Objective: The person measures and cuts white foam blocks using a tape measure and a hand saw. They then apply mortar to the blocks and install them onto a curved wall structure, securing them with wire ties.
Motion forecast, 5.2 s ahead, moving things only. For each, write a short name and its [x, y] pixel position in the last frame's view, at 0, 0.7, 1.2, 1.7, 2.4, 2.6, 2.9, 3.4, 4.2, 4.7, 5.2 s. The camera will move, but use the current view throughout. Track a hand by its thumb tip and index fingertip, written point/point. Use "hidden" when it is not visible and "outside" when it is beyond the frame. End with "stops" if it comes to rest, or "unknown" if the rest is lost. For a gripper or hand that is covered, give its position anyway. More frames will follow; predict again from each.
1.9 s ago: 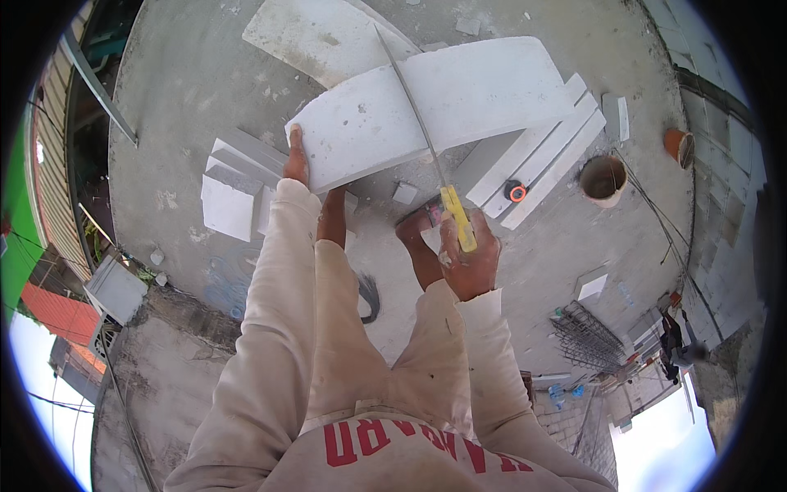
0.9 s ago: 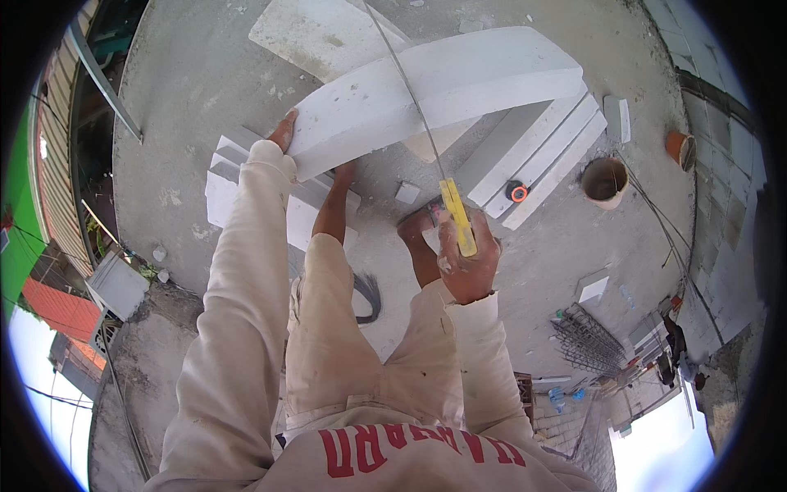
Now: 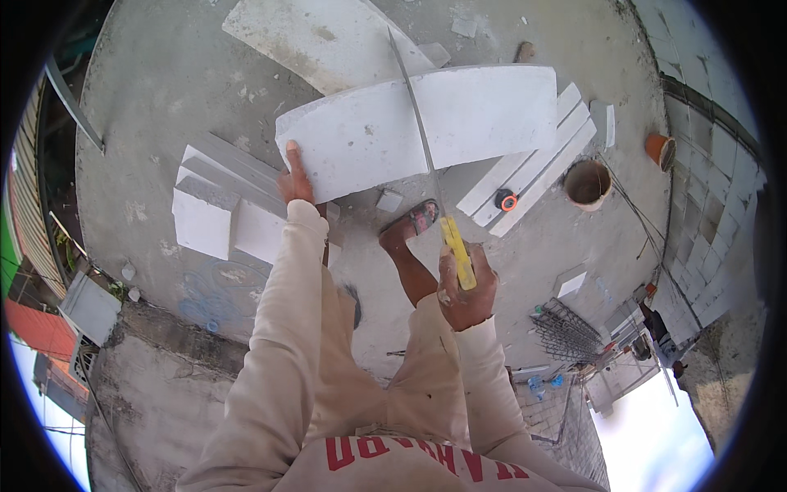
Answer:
hand saw with yellow handle: [434, 178] [461, 243] [428, 143] [415, 140] [493, 187] [509, 211] [500, 246] [534, 304] [514, 376] [501, 410] [486, 367]
large white foam block: [443, 121] [440, 115] [428, 107] [443, 109] [488, 27] [488, 27] [488, 27] [488, 27] [488, 27] [501, 20] [566, 54]
short white foam block piece: hidden hidden hidden [332, 112] [293, 85] [340, 80] [367, 84] [361, 49] stops
left hand: [290, 144]/[300, 162] [283, 142]/[287, 164] [269, 102]/[266, 133] [264, 94]/[256, 134] [260, 51]/[229, 61] [296, 36]/[265, 36] [319, 56]/[295, 31] [251, 296]/[237, 289] [467, 57]/[444, 60] [505, 29]/[480, 28] [558, 70]/[541, 15]
right hand: [450, 274]/[458, 261] [472, 326]/[478, 311] [434, 214]/[435, 207] [415, 211]/[416, 207] [484, 267]/[471, 260] [490, 291]/[472, 286] [484, 316]/[469, 312] [518, 342]/[511, 342] [478, 406]/[474, 413] [511, 421]/[508, 429] [486, 400]/[484, 410]

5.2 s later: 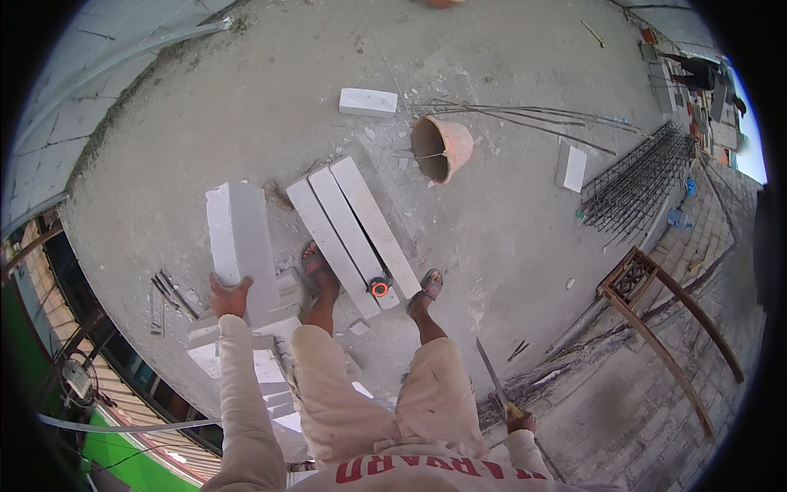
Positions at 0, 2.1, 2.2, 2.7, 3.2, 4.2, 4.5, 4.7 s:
hand saw with yellow handle: [496, 381] [694, 163] [699, 133] [681, 86] [667, 72] [672, 95] [674, 90] [667, 61]
large white foam block: [241, 244] [702, 143] [695, 126] [684, 88] [678, 79] [685, 76] [684, 71] [683, 68]
left hand: [247, 278]/[211, 273] [701, 165]/[697, 138] [696, 144]/[693, 118] [690, 98]/[685, 76] [686, 87]/[681, 65] [699, 89]/[692, 65] [697, 86]/[692, 63] [695, 82]/[689, 58]
right hand: [507, 410]/[518, 413] [712, 221]/[706, 217] [725, 197]/[719, 191] [719, 136]/[712, 131] [710, 124]/[702, 118] [708, 123]/[701, 119] [711, 123]/[705, 116] [712, 119]/[707, 115]

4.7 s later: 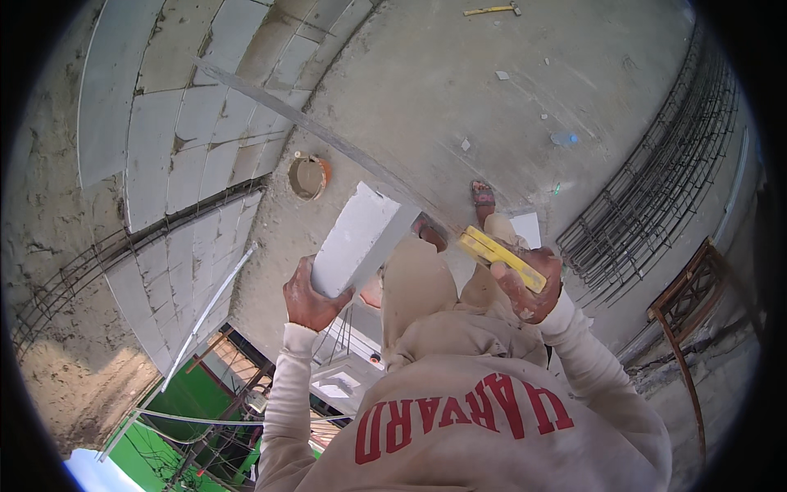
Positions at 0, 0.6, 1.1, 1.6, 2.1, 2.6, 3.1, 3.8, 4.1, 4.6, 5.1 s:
hand saw with yellow handle: [393, 182] [379, 197] [394, 133] [398, 146] stops
large white foam block: [362, 240] [291, 240] [269, 251] [265, 253] [290, 240] [296, 220] [304, 210] [308, 215] [306, 208] [298, 210] [304, 220]
mortar trowel: [300, 160] [300, 160] [300, 160] [300, 160] [305, 179] [279, 185] [273, 187] [279, 188] [259, 198] [271, 176] [297, 172]
left hand: [349, 289]/[322, 261] [291, 284]/[270, 265] [273, 272]/[260, 275] [266, 261]/[263, 272] [282, 251]/[293, 252] [290, 239]/[304, 233] [297, 226]/[309, 220] [301, 229]/[311, 223] [299, 221]/[310, 216] [292, 225]/[302, 220] [297, 231]/[309, 229]
right hand: [491, 263]/[485, 252] [392, 232]/[406, 232] [392, 149]/[403, 148] [330, 137]/[343, 127] [325, 168]/[329, 161] [304, 172]/[308, 168] [302, 172]/[300, 164] [306, 171]/[303, 168] [288, 180]/[282, 174] [296, 157]/[297, 151] [317, 159]/[319, 149]

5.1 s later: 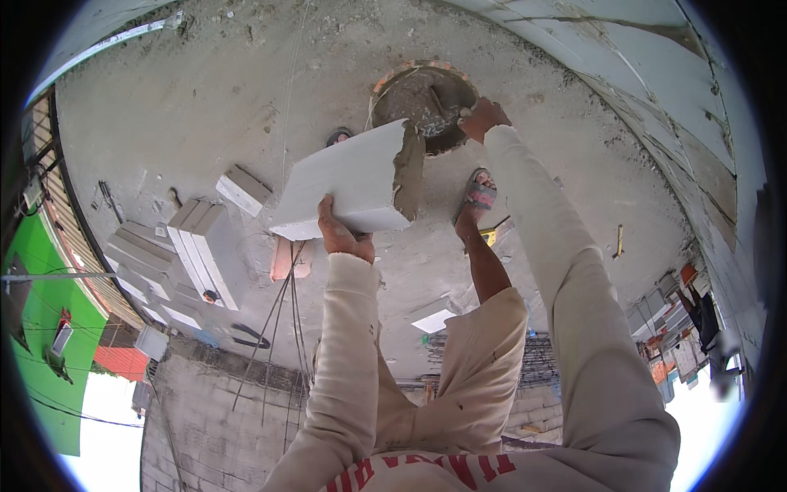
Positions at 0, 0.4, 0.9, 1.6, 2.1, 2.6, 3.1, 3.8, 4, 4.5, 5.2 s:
mortar trowel: [448, 111] [455, 173] [470, 131] hidden hidden hidden hidden hidden hidden hidden hidden
left hand: [326, 195]/[333, 191] [342, 194]/[350, 185] [323, 207]/[329, 201] unknown
right hand: [466, 120]/[481, 111] [489, 198]/[492, 181] [496, 143]/[506, 143] unknown

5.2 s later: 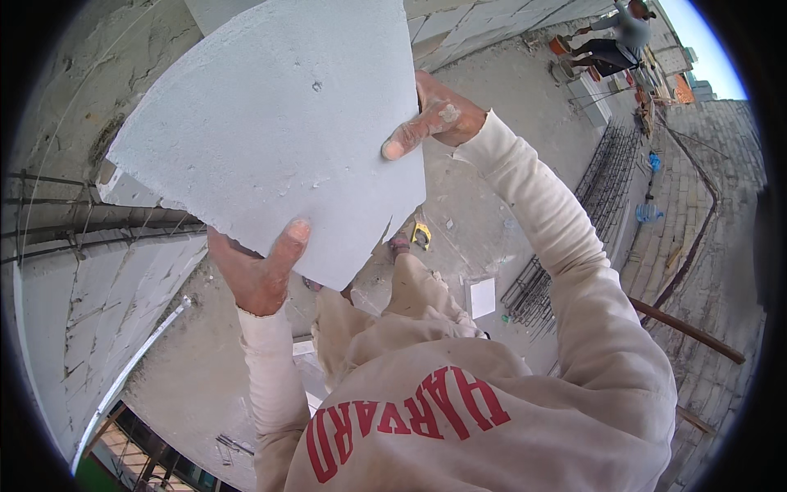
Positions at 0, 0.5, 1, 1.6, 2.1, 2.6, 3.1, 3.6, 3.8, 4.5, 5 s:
hand saw with yellow handle: [419, 225] [419, 225] [409, 208] [491, 179] [518, 182] [523, 173] [485, 182] [495, 172] [504, 170] [482, 171] [487, 172]
large white foam block: [289, 135] [372, 221] [384, 214] [424, 193] [473, 179] [462, 186] [437, 195] [438, 193] [437, 195] [434, 197] [434, 203]
left hand: [302, 226]/[242, 180] [375, 242]/[350, 223] [385, 230]/[370, 208] [418, 204]/[407, 178] [460, 190]/[455, 162] [452, 197]/[445, 170] [426, 213]/[418, 183] [427, 210]/[417, 181] [426, 211]/[416, 185] [422, 214]/[416, 186] [421, 218]/[412, 188]
right hand: [382, 161]/[360, 107] [428, 258]/[431, 251] [421, 251]/[420, 241] [500, 224]/[504, 225] [532, 221]/[526, 223] [536, 223]/[529, 218] [511, 223]/[504, 220] [519, 216]/[510, 215] [525, 214]/[516, 214] [517, 218]/[505, 216] [518, 220]/[508, 216]

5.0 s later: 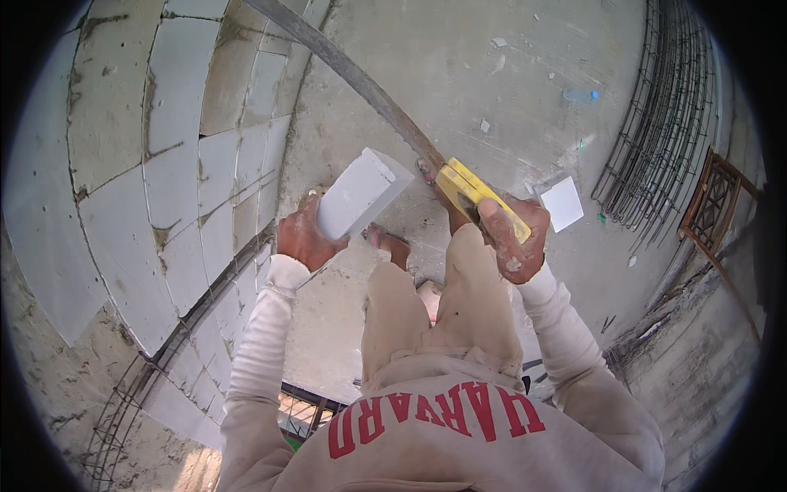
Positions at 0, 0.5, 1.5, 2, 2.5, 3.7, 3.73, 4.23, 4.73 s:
hand saw with yellow handle: [400, 123] [410, 154] [405, 111] [394, 122] [449, 179] [372, 212] [372, 212] [372, 212] hidden
large white foam block: [362, 197] [358, 199] [349, 212] [344, 191] [347, 197] [133, 440] [133, 451] [99, 439] [84, 390]
left hand: [344, 237]/[317, 202] [343, 242]/[316, 205] [335, 259]/[308, 222] [328, 244]/[294, 208] [333, 251]/[305, 213] [185, 456]/[159, 428] [182, 461]/[159, 435] [239, 389]/[239, 384] [400, 306]/[408, 298]
right hand: [478, 211]/[466, 195] [465, 202]/[460, 206] [501, 221]/[487, 209] [486, 214]/[484, 190] [485, 213]/[486, 209] [153, 474]/[96, 431] [150, 482]/[96, 447] [93, 450]/[78, 444] [78, 406]/[56, 398]

